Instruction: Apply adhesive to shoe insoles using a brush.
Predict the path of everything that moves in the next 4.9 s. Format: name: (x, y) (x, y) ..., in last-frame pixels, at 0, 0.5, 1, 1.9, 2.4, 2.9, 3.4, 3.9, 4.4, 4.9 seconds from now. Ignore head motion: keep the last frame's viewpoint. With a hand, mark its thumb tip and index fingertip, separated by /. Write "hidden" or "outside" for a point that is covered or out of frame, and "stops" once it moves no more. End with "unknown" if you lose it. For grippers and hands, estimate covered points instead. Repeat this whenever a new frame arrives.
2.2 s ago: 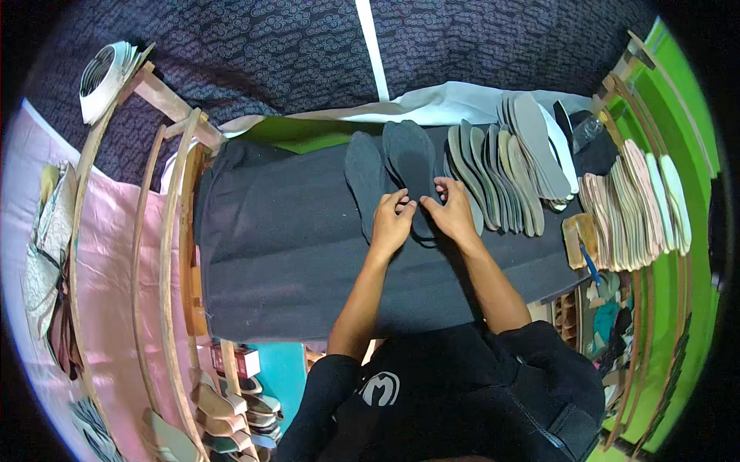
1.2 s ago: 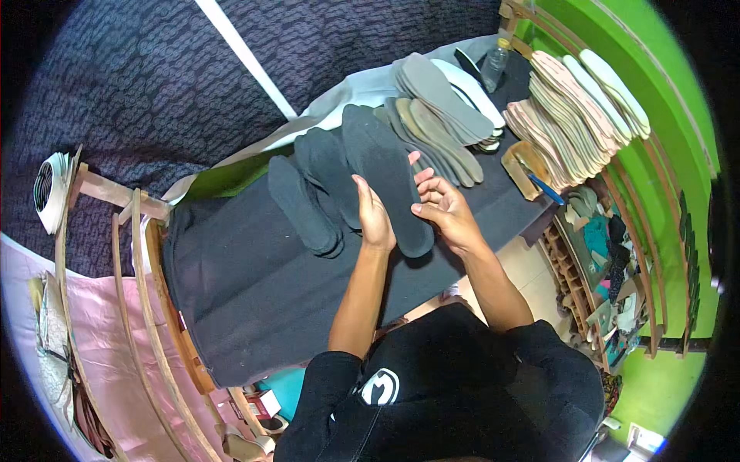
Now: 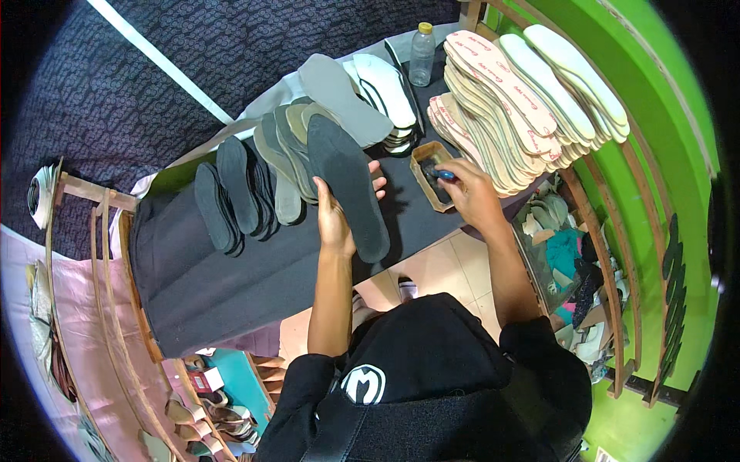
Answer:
black shoe insole: (349, 186) (354, 185) (368, 177) (364, 173) (364, 171) (369, 177) (340, 156) (350, 149) (339, 156) (360, 170)
blue-handled glue brush: (439, 174) (449, 179) (465, 186) (482, 161) (392, 192) (406, 127) (391, 206) (385, 85) (393, 214) (381, 131)
left hand: (313, 178)/(355, 158) (320, 175)/(365, 158) (332, 163)/(379, 147) (325, 162)/(376, 140) (324, 163)/(372, 139) (328, 169)/(378, 146) (297, 146)/(346, 119) (301, 137)/(359, 111) (294, 141)/(346, 112) (314, 154)/(367, 132)
right hand: (444, 183)/(442, 167) (454, 182)/(456, 171) (470, 194)/(473, 183) (497, 172)/(504, 155) (414, 212)/(400, 200) (416, 137)/(411, 119) (412, 221)/(395, 207) (396, 100)/(385, 83) (409, 218)/(399, 204) (399, 146)/(383, 131)

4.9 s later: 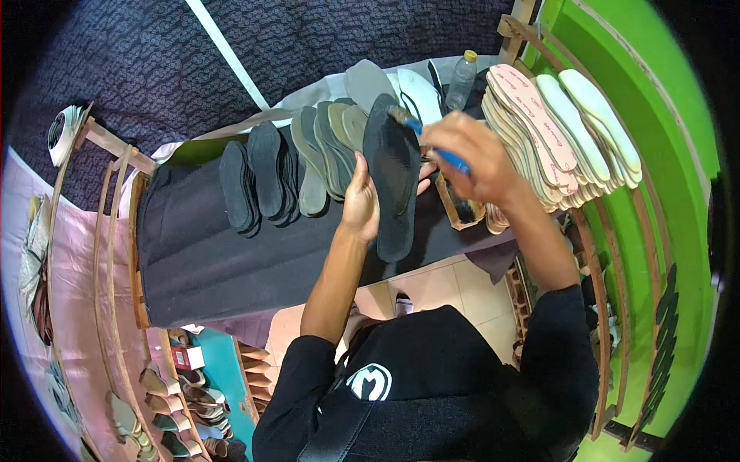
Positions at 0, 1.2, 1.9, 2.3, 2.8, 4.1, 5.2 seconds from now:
black shoe insole: (393, 176) (387, 181) (380, 180) (383, 183) (388, 187) (352, 162) (343, 167)
blue-handled glue brush: (429, 140) (410, 199) (415, 210) (396, 188) (422, 156) (406, 248) (427, 251)
left hand: (354, 152)/(406, 143) (351, 163)/(397, 149) (343, 161)/(387, 143) (345, 163)/(387, 146) (345, 166)/(394, 150) (299, 140)/(360, 113) (288, 140)/(339, 108)
right hand: (439, 158)/(430, 141) (424, 219)/(414, 207) (433, 222)/(422, 211) (422, 213)/(398, 201) (436, 182)/(426, 166) (424, 275)/(409, 262) (435, 266)/(432, 254)

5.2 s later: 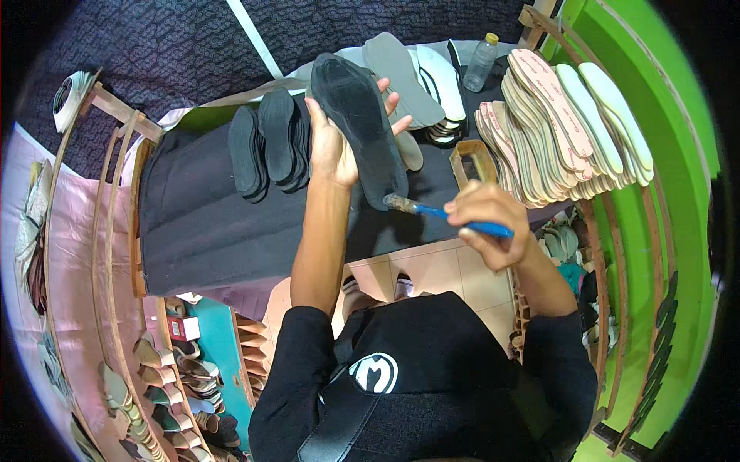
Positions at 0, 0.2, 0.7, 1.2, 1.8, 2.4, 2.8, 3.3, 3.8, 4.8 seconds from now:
black shoe insole: (362, 129) (369, 124) (354, 132) (348, 133) (354, 124) (350, 126) (350, 117) (345, 115) (339, 114) (337, 115)
blue-handled glue brush: (447, 216) (443, 188) (422, 232) (416, 220) (405, 219) (466, 212) (443, 170) (419, 229) (408, 225) (451, 220)
left hand: (307, 99)/(363, 70) (313, 98)/(370, 69) (296, 108)/(350, 75) (290, 113)/(342, 79) (297, 98)/(360, 70) (283, 99)/(342, 62) (288, 97)/(351, 61) (273, 98)/(337, 63) stops
right hand: (453, 233)/(452, 218) (446, 201)/(443, 185) (438, 249)/(425, 238) (420, 243)/(420, 230) (423, 247)/(408, 237) (493, 214)/(483, 192) (471, 161)/(462, 149) (431, 240)/(428, 229) (430, 247)/(415, 232) (457, 243)/(457, 225)

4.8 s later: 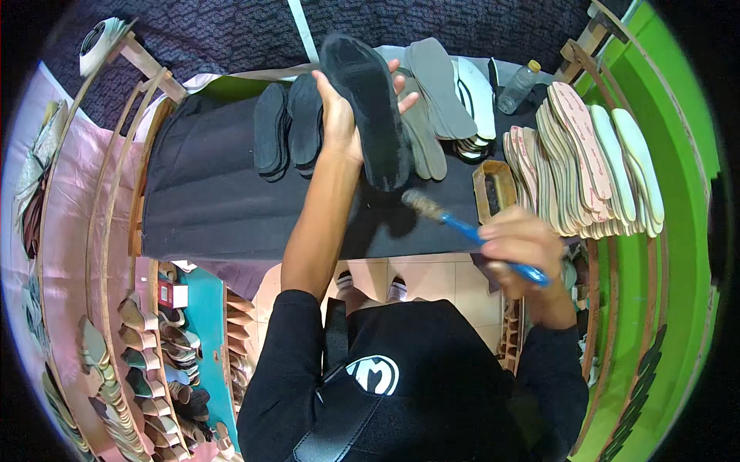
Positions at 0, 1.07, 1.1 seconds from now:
black shoe insole: (372, 110) (397, 120) (397, 122)
blue-handled glue brush: (475, 236) (423, 199) (424, 210)
left hand: (310, 78)/(377, 57) (352, 83)/(423, 80) (353, 85)/(421, 81)
right hand: (476, 259)/(481, 242) (438, 221)/(426, 209) (438, 237)/(427, 224)

